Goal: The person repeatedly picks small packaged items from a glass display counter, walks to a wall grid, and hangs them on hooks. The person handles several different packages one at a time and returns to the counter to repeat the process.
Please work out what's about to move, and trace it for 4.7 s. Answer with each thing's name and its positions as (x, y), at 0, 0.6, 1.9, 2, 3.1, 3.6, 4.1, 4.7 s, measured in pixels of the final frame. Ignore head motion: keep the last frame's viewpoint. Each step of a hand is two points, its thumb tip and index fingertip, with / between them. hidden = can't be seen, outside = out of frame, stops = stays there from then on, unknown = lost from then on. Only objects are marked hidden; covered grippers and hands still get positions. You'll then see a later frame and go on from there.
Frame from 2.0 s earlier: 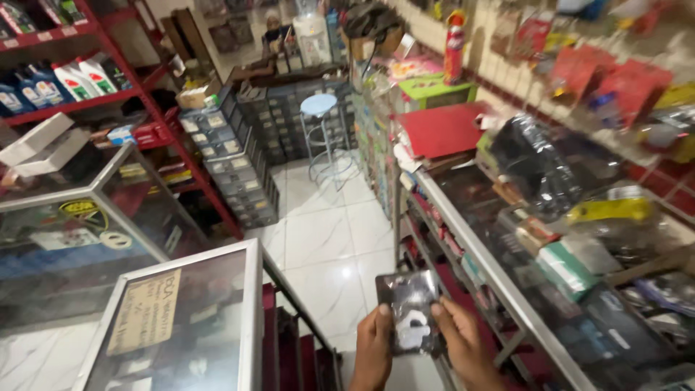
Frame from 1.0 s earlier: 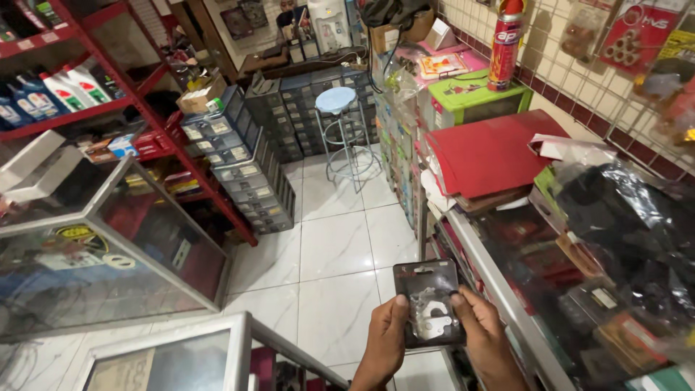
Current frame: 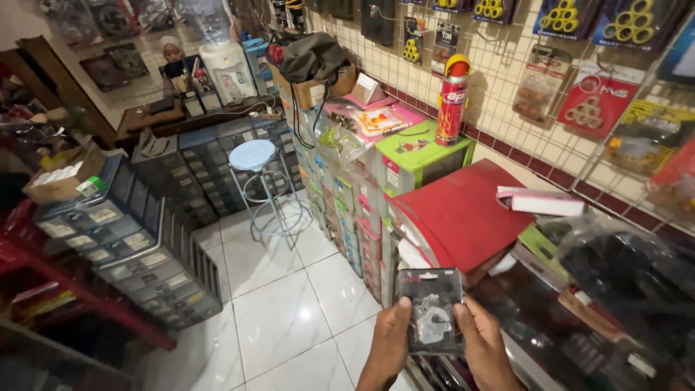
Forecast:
black blister pack with silver metal part: (431, 312) (437, 238) (505, 111) (518, 62) outside outside outside outside
left hand: (403, 301)/(422, 327) (416, 227)/(434, 236) (474, 74)/(492, 88) (479, 24)/(502, 33) unknown
right hand: (457, 306)/(441, 301) (459, 234)/(449, 237) (533, 134)/(534, 128) (555, 84)/(553, 87) outside outside outside outside

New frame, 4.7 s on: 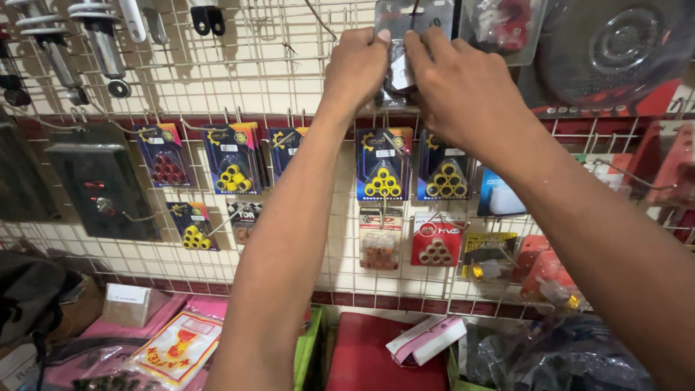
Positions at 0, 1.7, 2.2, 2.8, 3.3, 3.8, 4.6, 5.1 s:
black blister pack with silver metal part: (408, 56) hidden hidden (439, 93) (439, 93) hidden hidden hidden

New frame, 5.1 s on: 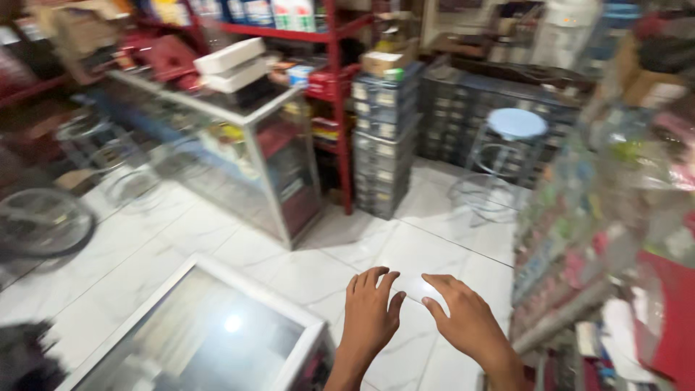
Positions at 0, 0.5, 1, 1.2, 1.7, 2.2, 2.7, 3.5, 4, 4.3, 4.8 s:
left hand: (402, 295)/(397, 274) (322, 343)/(311, 320) outside/(289, 386) outside outside unknown
right hand: (426, 299)/(424, 274) (341, 334)/(329, 309) (324, 390)/(300, 363) outside outside unknown

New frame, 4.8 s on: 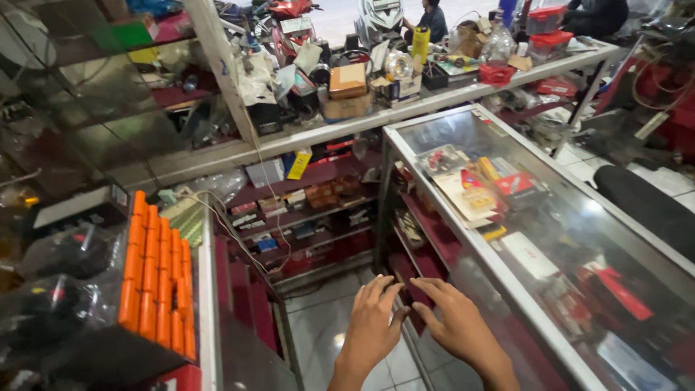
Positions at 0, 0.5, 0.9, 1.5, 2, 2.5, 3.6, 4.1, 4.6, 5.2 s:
black blister pack with red metal part: (443, 161) (443, 161) (443, 161) (443, 161) (443, 161) (430, 162) (427, 168) (429, 169) (458, 231) (485, 374)
left hand: (406, 311)/(401, 285) (361, 270)/(355, 249) (349, 220)/(345, 202) (379, 171)/(380, 156) (403, 136)/(405, 121) (408, 131)/(413, 120) (406, 142)/(410, 141) (402, 134)/(409, 132) (433, 184)/(436, 200) (469, 312)/(464, 335)
right hand: (417, 307)/(415, 281) (376, 262)/(378, 242) (363, 209)/(364, 193) (387, 165)/(389, 153) (412, 143)/(418, 133) (408, 142)/(418, 132) (398, 141)/(411, 129) (408, 141)/(427, 137) (440, 203)/(446, 202) (460, 348)/(471, 346)

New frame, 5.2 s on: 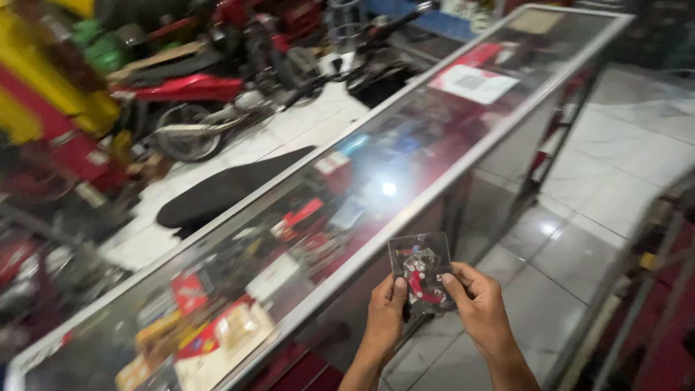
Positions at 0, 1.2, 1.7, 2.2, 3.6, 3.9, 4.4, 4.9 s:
black blister pack with red metal part: (422, 273) (606, 179) (626, 181) (679, 139) outside outside outside outside
left hand: (402, 278)/(418, 283) (596, 145)/(610, 151) (609, 153)/(619, 174) (673, 105)/(678, 127) outside outside outside outside
right hand: (445, 276)/(433, 270) (641, 168)/(633, 166) (659, 165)/(651, 161) outside outside outside outside outside

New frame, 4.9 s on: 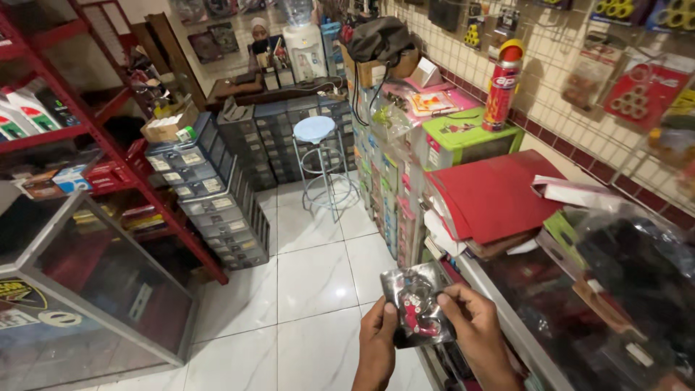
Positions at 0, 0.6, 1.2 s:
black blister pack with red metal part: (417, 305) (438, 244) (449, 191)
left hand: (391, 301)/(408, 295) (415, 236)/(433, 236) (426, 177)/(447, 179)
right hand: (440, 299)/(435, 299) (461, 241)/(454, 244) (473, 194)/(467, 197)

